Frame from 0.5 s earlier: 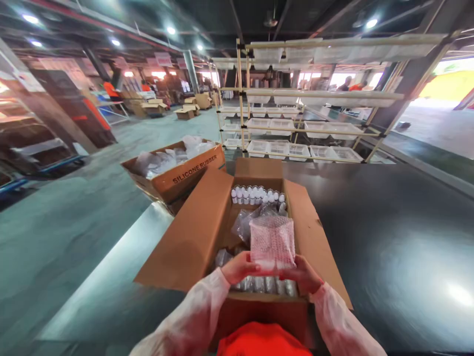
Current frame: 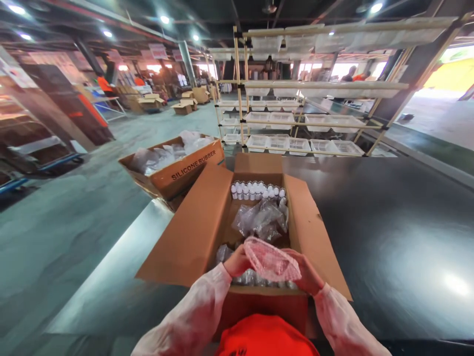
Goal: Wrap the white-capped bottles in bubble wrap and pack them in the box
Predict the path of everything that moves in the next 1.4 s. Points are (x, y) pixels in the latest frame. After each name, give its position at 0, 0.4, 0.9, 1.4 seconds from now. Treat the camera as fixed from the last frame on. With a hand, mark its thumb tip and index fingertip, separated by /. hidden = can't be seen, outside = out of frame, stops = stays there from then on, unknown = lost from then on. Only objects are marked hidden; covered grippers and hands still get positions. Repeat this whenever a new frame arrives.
bubble-wrapped bottle: (272, 260) (269, 253) (286, 260) (282, 265)
right hand: (277, 275)/(276, 262) (276, 267)/(274, 251) (289, 270)/(295, 271) (288, 276)/(286, 274)

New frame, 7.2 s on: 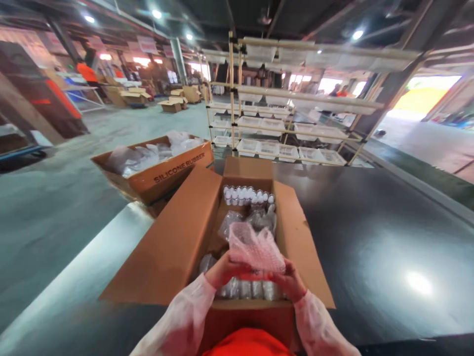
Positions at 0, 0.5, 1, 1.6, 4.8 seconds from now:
bubble-wrapped bottle: (256, 250) (254, 254) (253, 257) (257, 261) hidden

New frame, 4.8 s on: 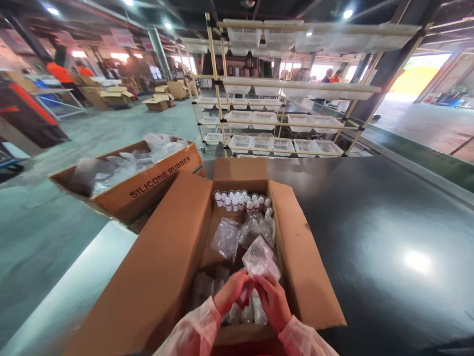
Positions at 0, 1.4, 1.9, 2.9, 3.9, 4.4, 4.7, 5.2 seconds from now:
bubble wrap pouch: (261, 260) (251, 286) (249, 272) (249, 280) (248, 294) (247, 290) (247, 290) hidden
white-capped bottle: (244, 293) (245, 287) (252, 302) (247, 282) hidden hidden hidden hidden
bubble wrap pouch: (226, 238) (226, 238) (226, 238) (226, 238) (225, 233) (233, 233) (243, 234) (279, 232)
left hand: (253, 279)/(255, 281) (251, 311)/(261, 286) (226, 286)/(235, 257) (237, 281)/(237, 281) (236, 248)/(228, 241) (228, 228)/(224, 231) (231, 230)/(229, 233) (232, 205)/(229, 202)
right hand: (259, 284)/(251, 279) (246, 310)/(246, 263) (263, 296)/(259, 289) (258, 289)/(257, 271) (261, 306)/(259, 296) (244, 259)/(253, 243) (256, 233)/(256, 236) (282, 232)/(280, 232)

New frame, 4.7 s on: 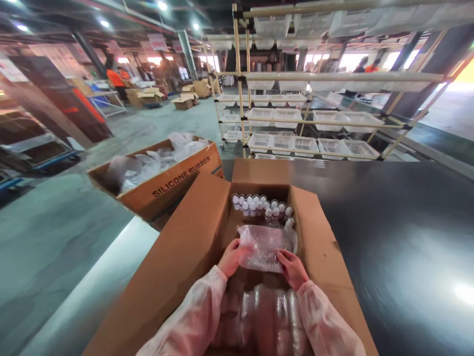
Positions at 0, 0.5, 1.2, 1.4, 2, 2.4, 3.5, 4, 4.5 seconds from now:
bubble wrap pouch: (261, 247) (304, 252) (268, 282) (271, 283) (279, 278) (266, 275) (267, 274) (286, 300) outside
white-capped bottle: hidden (241, 213) (251, 301) (253, 307) (258, 294) (262, 285) (260, 282) (276, 296) (277, 337)
left hand: (248, 243)/(246, 244) (249, 211)/(246, 207) (259, 307)/(261, 293) (258, 296)/(263, 300) (271, 307)/(268, 296) (275, 298)/(271, 286) (260, 270)/(258, 278) (275, 288)/(277, 283) (285, 320)/(288, 317)
right hand: (277, 251)/(276, 252) (310, 256)/(306, 254) (275, 297)/(269, 289) (276, 308)/(267, 293) (275, 318)/(264, 305) (278, 315)/(265, 303) (266, 319)/(262, 327) (269, 328)/(272, 337) outside/(288, 297)

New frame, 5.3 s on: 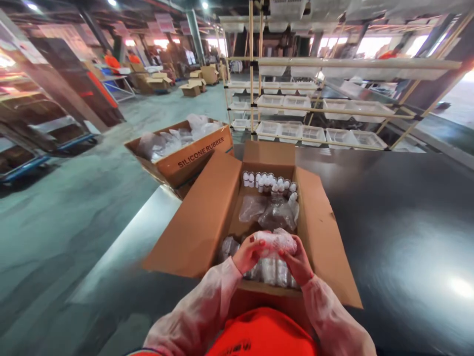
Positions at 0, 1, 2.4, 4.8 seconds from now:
bubble wrap pouch: (274, 242) (260, 254) hidden hidden
bubble wrap pouch: (253, 208) (254, 205) (320, 241) (307, 229)
white-capped bottle: hidden hidden (239, 187) (302, 243)
left hand: (268, 242)/(271, 234) (252, 225)/(254, 220) (244, 188)/(239, 187) (308, 242)/(303, 242)
right hand: (279, 247)/(286, 238) (259, 274)/(254, 272) (334, 225)/(335, 227) (304, 267)/(294, 259)

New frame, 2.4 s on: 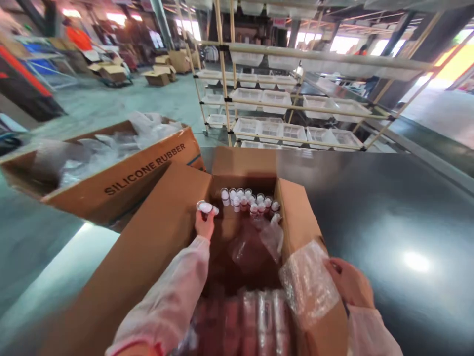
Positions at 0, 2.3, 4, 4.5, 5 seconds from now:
bubble wrap pouch: (310, 284) (293, 296) outside outside outside
white-capped bottle: (207, 209) (287, 316) hidden hidden outside
left hand: (212, 210)/(207, 209) (296, 314)/(290, 312) unknown
right hand: (325, 260)/(326, 258) outside outside unknown

